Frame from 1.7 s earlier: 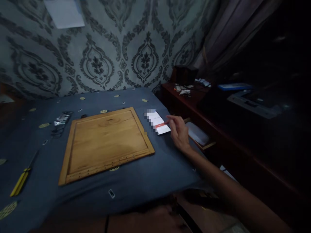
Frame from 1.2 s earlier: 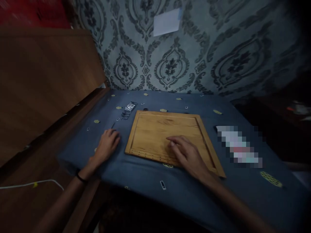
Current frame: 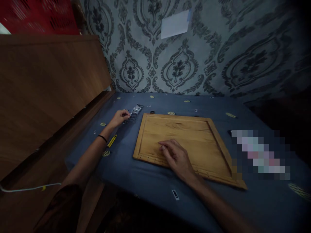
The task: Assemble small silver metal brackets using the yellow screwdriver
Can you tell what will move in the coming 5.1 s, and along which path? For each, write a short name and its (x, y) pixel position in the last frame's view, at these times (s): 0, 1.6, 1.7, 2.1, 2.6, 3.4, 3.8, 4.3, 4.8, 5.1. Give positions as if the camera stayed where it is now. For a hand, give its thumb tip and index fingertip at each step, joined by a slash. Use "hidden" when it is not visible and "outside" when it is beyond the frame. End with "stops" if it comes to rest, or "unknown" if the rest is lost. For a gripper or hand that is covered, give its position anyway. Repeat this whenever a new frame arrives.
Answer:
right hand: (163, 146)/(158, 145) (161, 147)/(156, 147) (161, 147)/(156, 147) (161, 147)/(156, 147) (153, 143)/(149, 142) (132, 127)/(132, 122) (132, 125)/(133, 119) (132, 121)/(133, 117) unknown

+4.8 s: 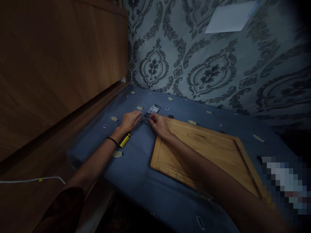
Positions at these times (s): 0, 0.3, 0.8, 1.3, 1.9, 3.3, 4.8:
small silver metal bracket: (149, 122) (151, 125) (167, 163) (159, 172) stops
left hand: (140, 117)/(142, 118) (146, 115)/(148, 118) (179, 159)/(166, 156) (167, 156)/(164, 161) (163, 177)/(163, 161) (161, 185)/(162, 166) (161, 185)/(163, 167)

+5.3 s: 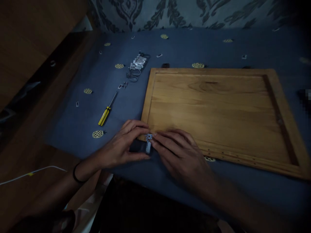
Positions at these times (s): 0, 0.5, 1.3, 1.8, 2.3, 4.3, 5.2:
right hand: (158, 147)/(150, 143) (158, 148)/(150, 142) (159, 147)/(148, 143) (159, 148)/(149, 142) (159, 148)/(145, 143) (125, 91)/(125, 84) (131, 86)/(131, 89)

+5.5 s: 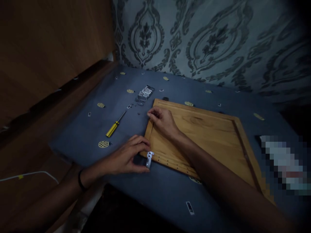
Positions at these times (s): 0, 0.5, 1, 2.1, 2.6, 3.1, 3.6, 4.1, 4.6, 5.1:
tiny metal screw: (138, 114) (139, 112) hidden (151, 151) (150, 151) (150, 152) (149, 152) (147, 152) hidden hidden
left hand: (150, 171)/(152, 154) (151, 171)/(152, 154) (151, 170)/(151, 154) (150, 169)/(152, 156) (151, 169)/(152, 156) (152, 170)/(150, 156) (151, 170)/(152, 155) (151, 171)/(151, 155) (151, 171)/(152, 153) (151, 173)/(152, 146)
right hand: (148, 113)/(146, 115) (138, 112)/(139, 112) (142, 112)/(138, 111) (151, 150)/(151, 149) (152, 152)/(149, 150) (150, 150)/(143, 146) (155, 150)/(151, 151) (150, 153)/(146, 153) (146, 142)/(142, 144) (113, 131)/(109, 134)

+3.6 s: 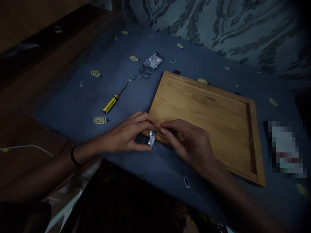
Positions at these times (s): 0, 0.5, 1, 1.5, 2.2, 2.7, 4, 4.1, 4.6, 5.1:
yellow and black screwdriver: (116, 97) (116, 97) (116, 97) (113, 101) (217, 113) (190, 122) (179, 122) (180, 122) (180, 120) (183, 117)
left hand: (153, 150)/(156, 135) (153, 151)/(155, 135) (153, 151)/(155, 133) (153, 152)/(155, 126) (152, 149)/(154, 135) stops
right hand: (160, 129)/(156, 131) (154, 133)/(149, 133) (152, 120)/(147, 123) (111, 107)/(106, 111) unknown

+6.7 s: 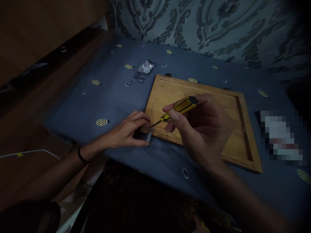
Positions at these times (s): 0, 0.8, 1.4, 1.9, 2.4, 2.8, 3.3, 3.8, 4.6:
yellow and black screwdriver: (171, 114) (174, 115) (172, 116) (179, 114) (174, 115) (171, 115) (182, 112) (174, 116) (173, 115)
right hand: (167, 108)/(179, 110) (171, 108)/(185, 111) (164, 113)/(171, 113) (175, 109)/(179, 105) (169, 111)/(172, 106) (166, 115)/(166, 105) (173, 109)/(191, 110) (168, 112)/(180, 114) (166, 111)/(181, 114)

